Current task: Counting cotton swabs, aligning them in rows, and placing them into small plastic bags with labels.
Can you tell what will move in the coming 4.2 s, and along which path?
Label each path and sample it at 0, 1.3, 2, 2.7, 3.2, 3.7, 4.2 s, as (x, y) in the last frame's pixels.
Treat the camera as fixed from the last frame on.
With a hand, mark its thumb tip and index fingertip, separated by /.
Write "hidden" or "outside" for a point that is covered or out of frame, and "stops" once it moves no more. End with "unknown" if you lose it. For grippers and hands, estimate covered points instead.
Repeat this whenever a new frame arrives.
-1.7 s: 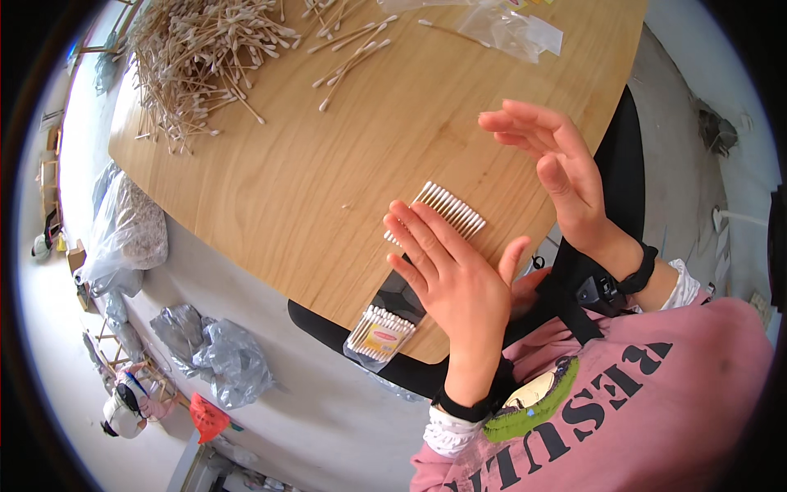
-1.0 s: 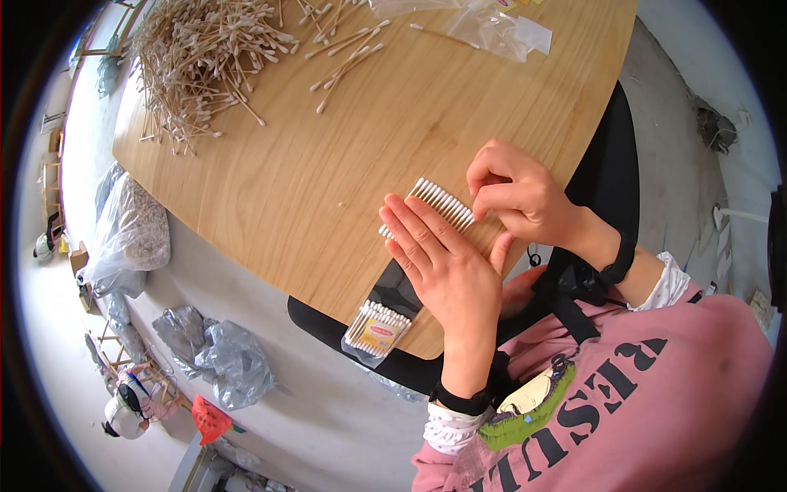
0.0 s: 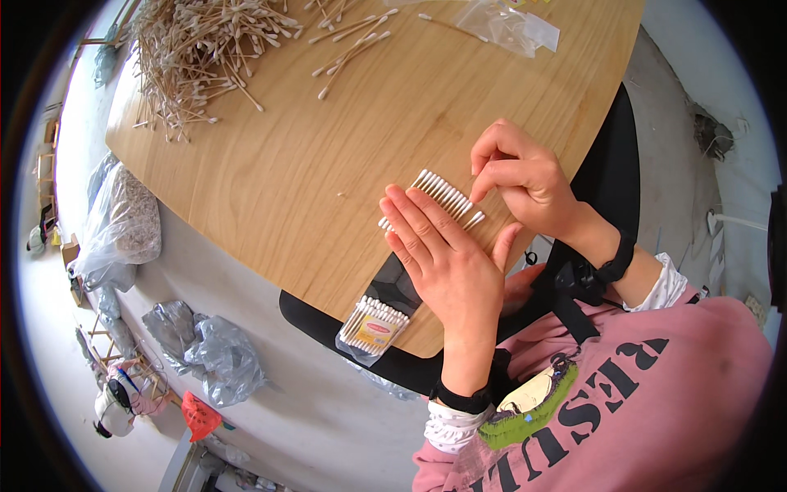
right hand: (492, 185)/(487, 198) (485, 180)/(466, 195) (471, 167)/(457, 185) (494, 199)/(489, 214) (493, 198)/(490, 211) (493, 193)/(484, 207) (473, 188)/(471, 200)

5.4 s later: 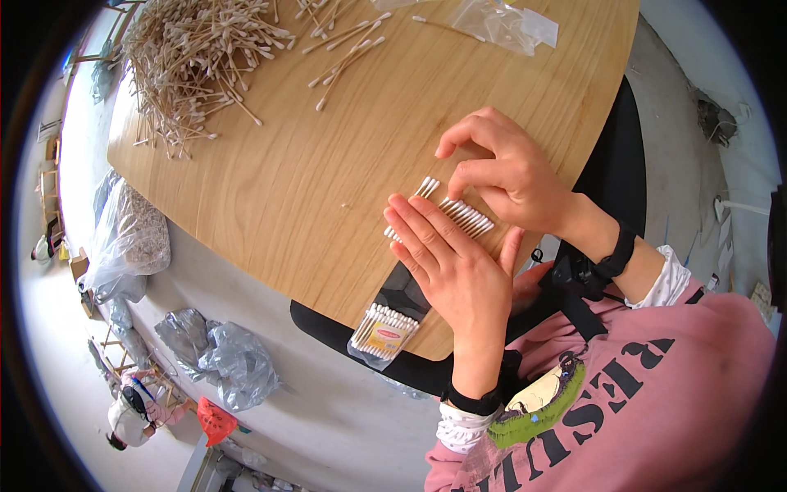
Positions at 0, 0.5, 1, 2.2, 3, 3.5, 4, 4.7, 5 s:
row of aligned cotton swabs: (450, 218) (452, 220) (441, 242) (452, 214) (447, 217) (444, 223) (429, 236) (424, 254) (406, 269)
small labeled bag of cotton swabs: (384, 335) (384, 335) (384, 335) (384, 335) (384, 335) (384, 335) (384, 335) (370, 346) (370, 344)
single cotton swab: hidden hidden (391, 155) (391, 155) (391, 155) (394, 194) (397, 110) stops
right hand: (464, 180)/(460, 185) (441, 183)/(439, 179) (483, 188)/(452, 148) (515, 135)/(522, 127) (581, 110)/(574, 83) (412, 182)/(411, 173) (471, 203)/(430, 163) (407, 212)/(358, 178) (385, 236)/(336, 209)

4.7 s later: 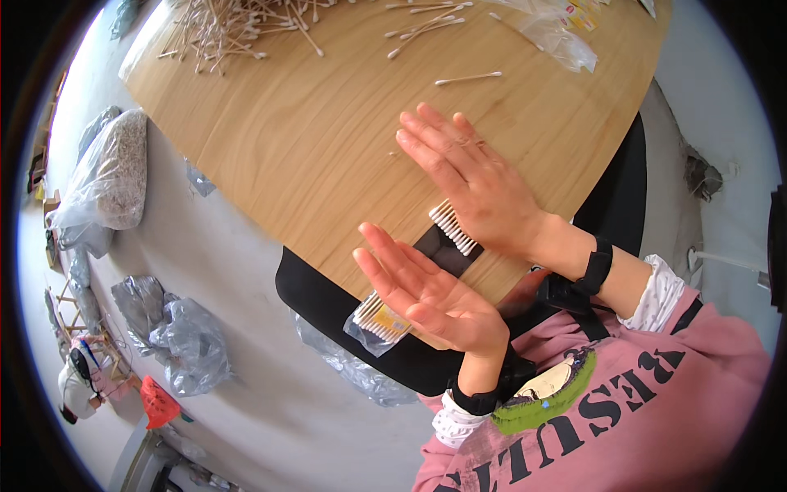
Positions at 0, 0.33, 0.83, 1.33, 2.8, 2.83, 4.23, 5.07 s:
row of aligned cotton swabs: (460, 224) (438, 237) (437, 239) (428, 265) (409, 286) (410, 285) hidden hidden
small labeled bag of cotton swabs: (380, 322) (381, 320) (372, 334) (404, 296) (402, 303) (402, 302) (387, 317) (387, 317)
loose bunch of cotton swabs: (427, 23) (427, 23) (427, 23) (427, 23) (427, 23) (427, 23) (427, 23) (430, 89)
left hand: (401, 308)/(357, 243) (399, 299)/(356, 239) (391, 303)/(342, 240) (339, 286)/(366, 279) (448, 310)/(371, 275) (456, 307)/(375, 274) unknown
right hand: (440, 185)/(404, 136) (412, 205)/(372, 163) (414, 188)/(367, 157) (396, 229)/(359, 197) (426, 276)/(421, 267) (430, 280)/(426, 272) (505, 91)/(478, 68) (457, 105)/(438, 78)

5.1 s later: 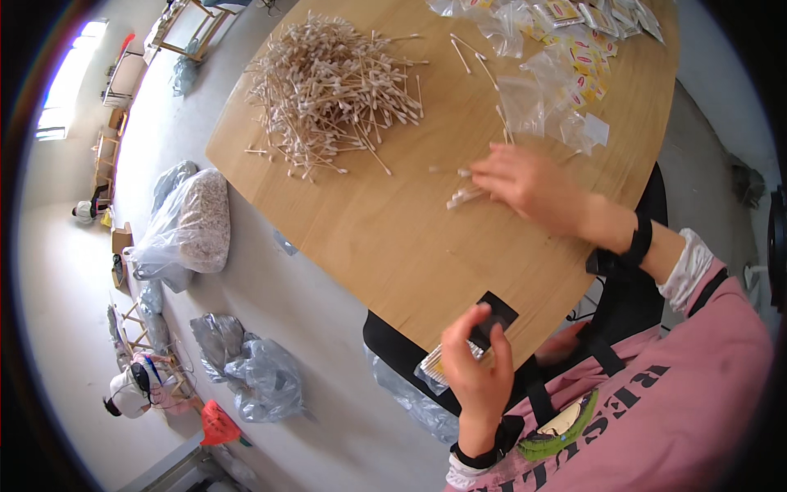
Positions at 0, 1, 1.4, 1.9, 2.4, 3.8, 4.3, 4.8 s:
loose bunch of cotton swabs: (475, 192) (516, 242) (510, 246) (497, 263) (514, 250) (513, 244) (517, 250) (513, 257)
left hand: (492, 328)/(473, 310) (499, 260)/(502, 245) (489, 268)/(489, 253) (489, 278)/(491, 264) (519, 266)/(502, 234) (556, 268)/(483, 227) unknown
right hand: (498, 198)/(481, 178) (541, 205)/(534, 202) (557, 226)/(555, 198) (578, 208)/(579, 203) (518, 148)/(528, 139) (541, 221)/(536, 213) (544, 229)/(538, 225) (517, 236)/(507, 230)

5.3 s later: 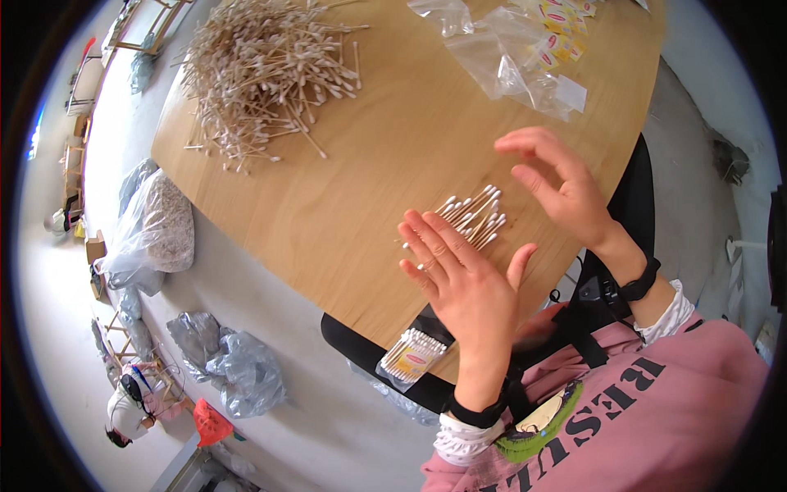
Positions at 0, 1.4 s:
loose bunch of cotton swabs: (469, 221) (473, 243)
left hand: (529, 244)/(425, 215) (528, 261)/(423, 238)
right hand: (516, 173)/(505, 149) (495, 182)/(484, 170)

